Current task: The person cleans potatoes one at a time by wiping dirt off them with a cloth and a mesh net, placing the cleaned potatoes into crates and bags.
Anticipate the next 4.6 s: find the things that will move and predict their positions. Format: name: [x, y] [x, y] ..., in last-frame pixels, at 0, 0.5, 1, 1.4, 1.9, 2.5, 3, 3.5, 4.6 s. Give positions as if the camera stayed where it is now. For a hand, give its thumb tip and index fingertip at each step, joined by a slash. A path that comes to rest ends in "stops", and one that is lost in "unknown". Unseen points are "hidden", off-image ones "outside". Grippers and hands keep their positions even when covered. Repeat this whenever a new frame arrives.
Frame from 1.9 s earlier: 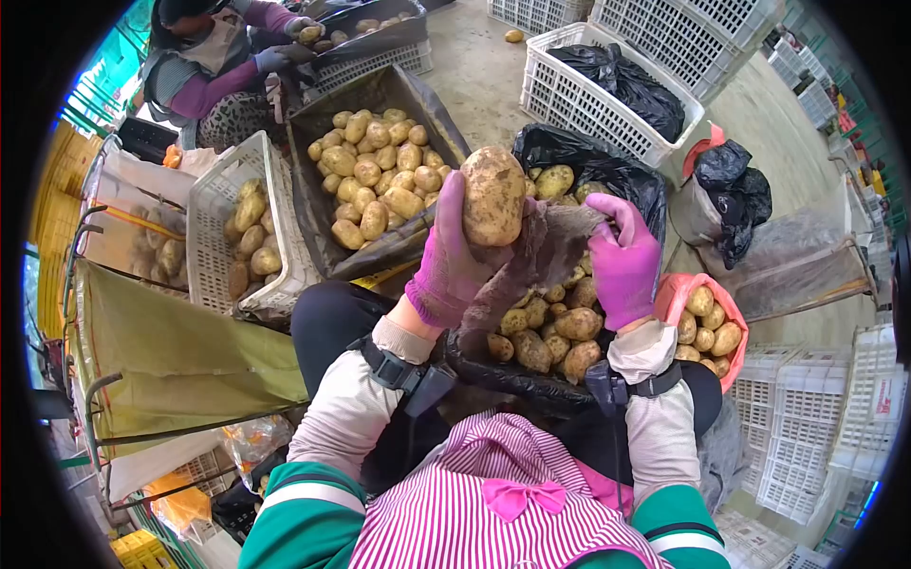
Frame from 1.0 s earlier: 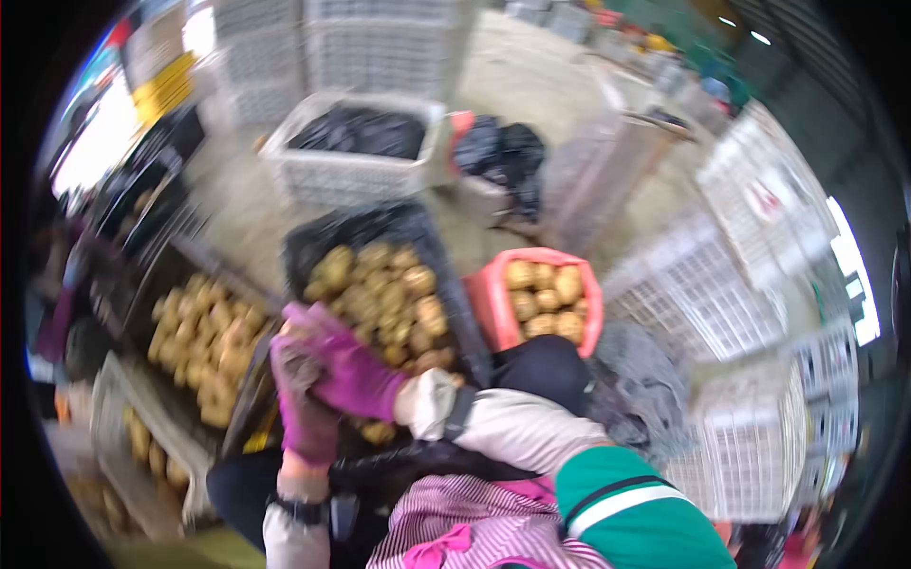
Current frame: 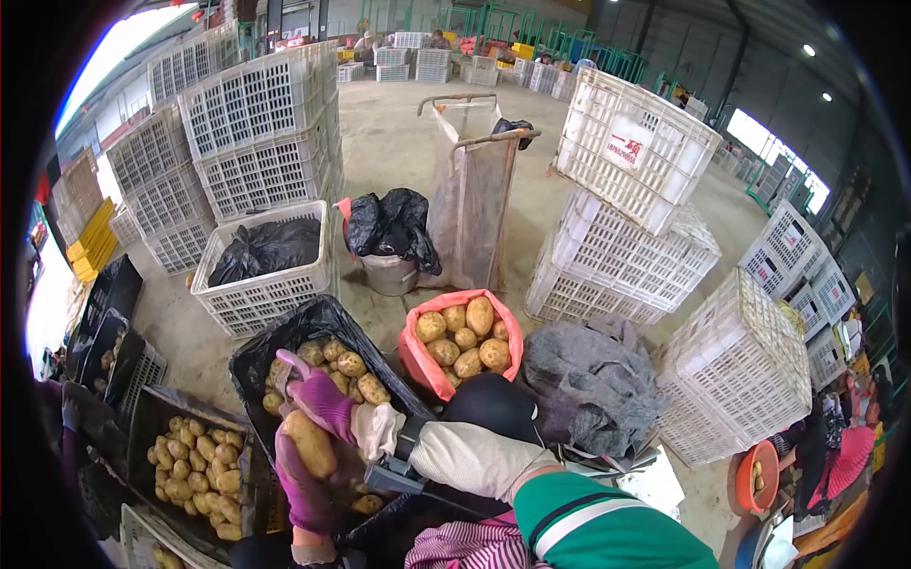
grey-brown wiping cloth: [342, 462] [333, 478] [332, 483] [318, 448] [322, 461] [327, 476] [295, 491] [321, 457] [386, 355]
oval yellow potato: [309, 444] [292, 448] [278, 451] [301, 444] [285, 433] [320, 433] [303, 451] [248, 460] [240, 443]
left hand: [283, 442]/[293, 421] [255, 448]/[273, 421] [289, 461]/[252, 436] [276, 454]/[263, 427] [269, 457]/[242, 438] [290, 454]/[284, 440] [261, 469]/[265, 449] [216, 479]/[230, 464] [399, 445]/[390, 420]
right hand: [285, 390]/[272, 361] [262, 396]/[256, 380] [265, 413]/[246, 389] [272, 391]/[258, 375] [262, 467]/[242, 461] [268, 414]/[260, 413] [251, 439]/[242, 433] [278, 406]/[276, 406] [367, 311]/[354, 300]

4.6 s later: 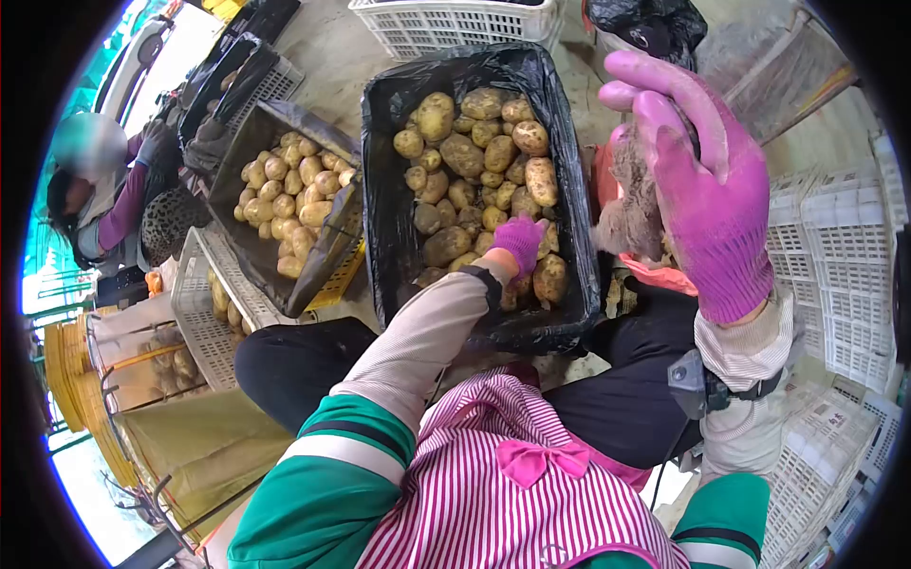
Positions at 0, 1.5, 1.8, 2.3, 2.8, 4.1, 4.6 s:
grey-brown wiping cloth: [633, 199] [306, 208] [294, 260] [341, 202] [288, 263] [304, 274] [337, 209]
long yellow potato with dirt patches: hidden [301, 253] [315, 244] [346, 254] [301, 243] [322, 246] [343, 257]
left hand: [531, 262]/[539, 227] [269, 249]/[303, 206] [331, 263]/[320, 211] [320, 244]/[360, 212] [293, 260]/[303, 218] [348, 260]/[299, 227] [367, 277]/[316, 229]
right hand: [652, 99]/[624, 63] [328, 232]/[311, 192] [316, 302]/[295, 294] [333, 189]/[345, 160] [319, 303]/[303, 299] [330, 317]/[309, 310] [337, 225]/[339, 188]

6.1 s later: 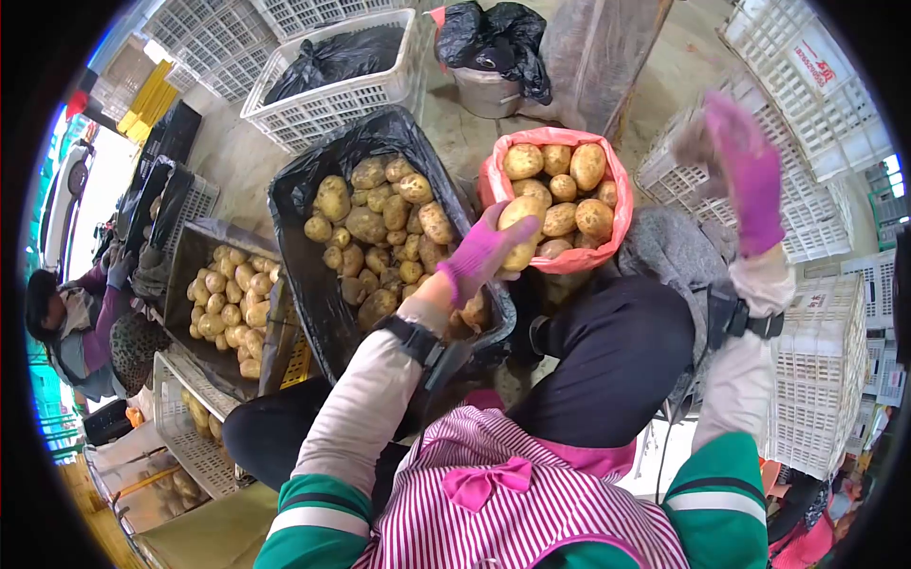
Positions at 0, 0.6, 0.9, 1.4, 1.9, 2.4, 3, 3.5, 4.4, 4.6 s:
grey-brown wiping cloth: [697, 149] [624, 279] [636, 258] [686, 250] [655, 245] [645, 280] [694, 210] [648, 230] [426, 164] [472, 152]
long yellow potato with dirt patches: [520, 232] [583, 194] [576, 196] [576, 196] [576, 196] [576, 196] hidden hidden hidden hidden
pink plastic bag of potatoes: [558, 196] [565, 200] [568, 197] [592, 191] [569, 203] [573, 207] [585, 171] [561, 168] [454, 302] [454, 302]
left hand: [534, 220]/[524, 213] [565, 203]/[560, 167] [495, 168]/[493, 175] [446, 147]/[447, 148] [350, 244]/[360, 249] [520, 229]/[517, 222] [521, 178]/[514, 198] [485, 198]/[484, 186] [414, 291]/[411, 281] [425, 299]/[423, 281]
right hand: [703, 132]/[700, 119] [631, 243]/[624, 245] [654, 215]/[629, 217] [698, 202]/[692, 213] [670, 225]/[668, 230] [652, 250]/[646, 257] [709, 169]/[697, 173] [666, 175]/[655, 177] [401, 97]/[404, 91] [474, 91]/[469, 86]

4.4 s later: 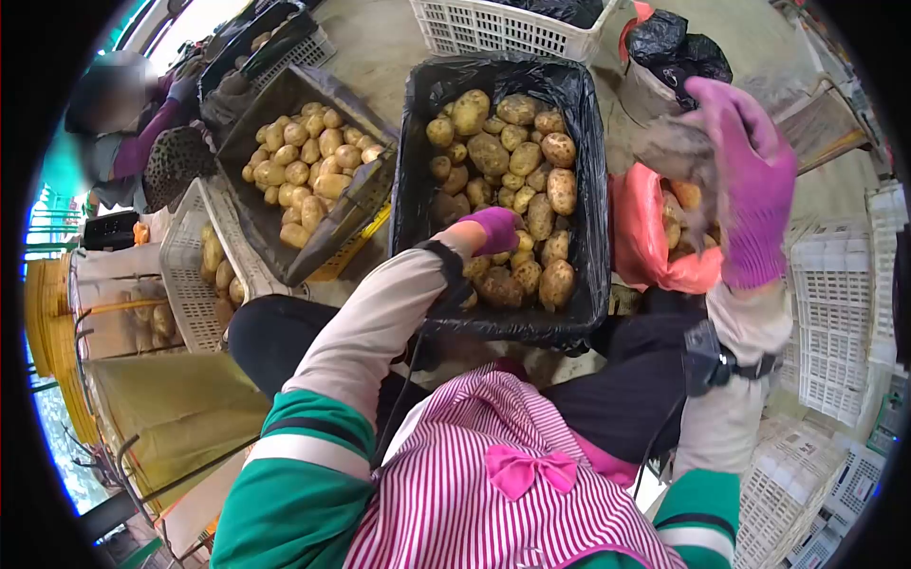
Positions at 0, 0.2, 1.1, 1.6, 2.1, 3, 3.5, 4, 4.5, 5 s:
grey-brown wiping cloth: [680, 164] [708, 178] [676, 173] [486, 287] [486, 278] [476, 323] [501, 265] [491, 281] [565, 168] [653, 171]
small round potato: hidden hidden [524, 220] [399, 200] [87, 443] hidden hidden hidden hidden hidden
yellow potato with green spot: hidden hidden hidden [471, 211] [450, 194] [406, 263] [154, 400] hidden hidden hidden
left hand: [517, 242]/[515, 231] [514, 254]/[517, 235] [528, 230]/[522, 223] [375, 221]/[445, 201] [93, 456]/[85, 421] [408, 310]/[415, 229] [169, 449]/[136, 348] unknown
right hand: [706, 100]/[694, 90] [743, 137]/[730, 125] [694, 145]/[688, 121] [462, 243]/[456, 176] [448, 218]/[453, 147] [444, 266]/[444, 203] [486, 197]/[469, 210] [429, 191]/[415, 192] [581, 114]/[548, 100] [690, 101]/[653, 84]

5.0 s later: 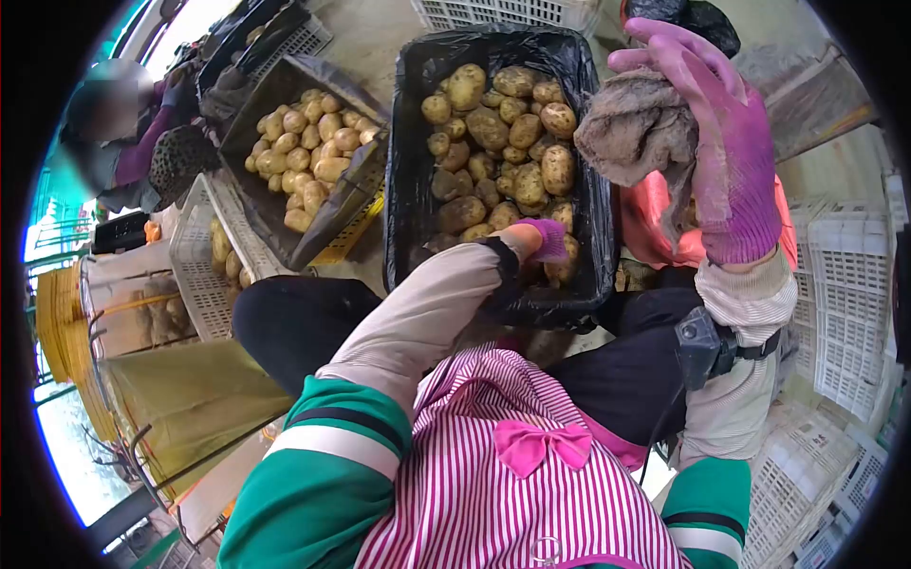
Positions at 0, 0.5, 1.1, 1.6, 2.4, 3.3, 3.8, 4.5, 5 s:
grey-brown wiping cloth: [636, 131] [647, 129] [655, 113] [470, 187] [380, 154] [363, 181] [420, 121] [614, 91] [654, 105]
large brown potato: [561, 259] [544, 257] [542, 211] [392, 179] [364, 179] [349, 147] [266, 191] hidden hidden
large long muddy potato: hidden hidden hidden hidden hidden hidden hidden [498, 265] [529, 242]
left hand: [554, 268]/[553, 252] [542, 270]/[553, 238] [526, 228]/[555, 184] [364, 234]/[379, 138] [401, 189]/[351, 142] [322, 147]/[368, 117] [253, 207]/[268, 161] [514, 250]/[518, 230] [508, 261]/[503, 249]
right hand: [670, 48]/[630, 34] [683, 60]/[643, 41] [707, 76]/[678, 34] [446, 124]/[450, 78] [362, 154]/[358, 129] [365, 200]/[351, 173] [437, 87]/[430, 79] [648, 93]/[640, 47] [678, 114]/[679, 61]

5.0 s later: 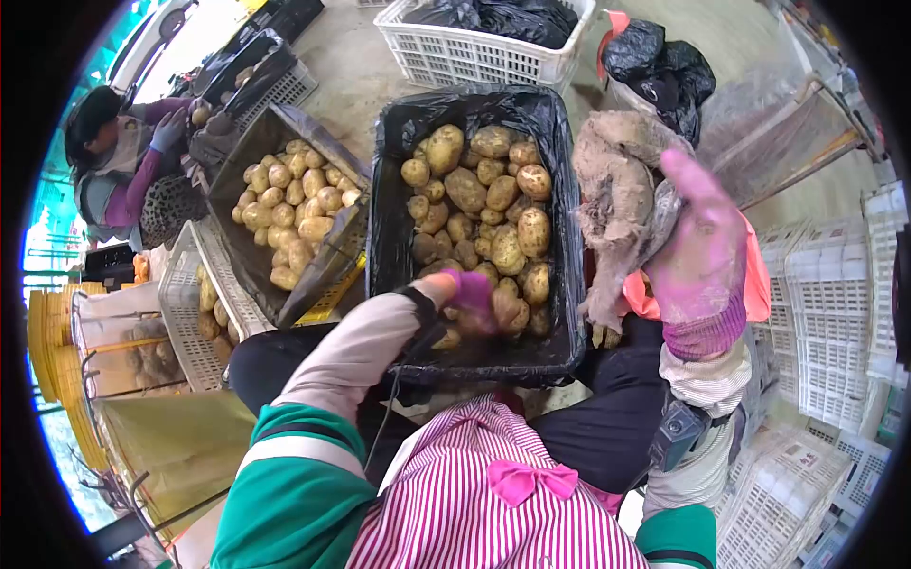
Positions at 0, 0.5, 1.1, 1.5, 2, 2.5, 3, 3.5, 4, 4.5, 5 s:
grey-brown wiping cloth: [619, 199] [455, 276] [405, 297] [395, 288] [347, 251] [423, 256] [516, 188] [684, 207] [671, 202] [562, 232] [346, 309]
large long muddy potato: [505, 307] [345, 278] [344, 287] [318, 271] [302, 281] [205, 314] hidden hidden hidden hidden hidden
long pale potato: hidden hidden hidden hidden hidden hidden hidden hidden hidden [209, 344] [316, 306]
left hand: [485, 326]/[481, 313] [332, 275]/[394, 234] [331, 286]/[386, 246] [301, 265]/[353, 228] [361, 294]/[290, 247] [187, 314]/[215, 266] [281, 276]/[296, 245] [461, 281]/[458, 270] [455, 292]/[459, 275] [182, 373]/[206, 311] [272, 318]/[321, 284]
right hand: [643, 205]/[647, 151] [451, 233]/[442, 196] [370, 208]/[377, 164] [366, 285]/[377, 209] [361, 293]/[346, 238] [411, 181]/[411, 150] [542, 127]/[524, 79] [746, 181]/[713, 129] [723, 177]/[693, 129] [592, 174]/[559, 103] [327, 298]/[328, 218]

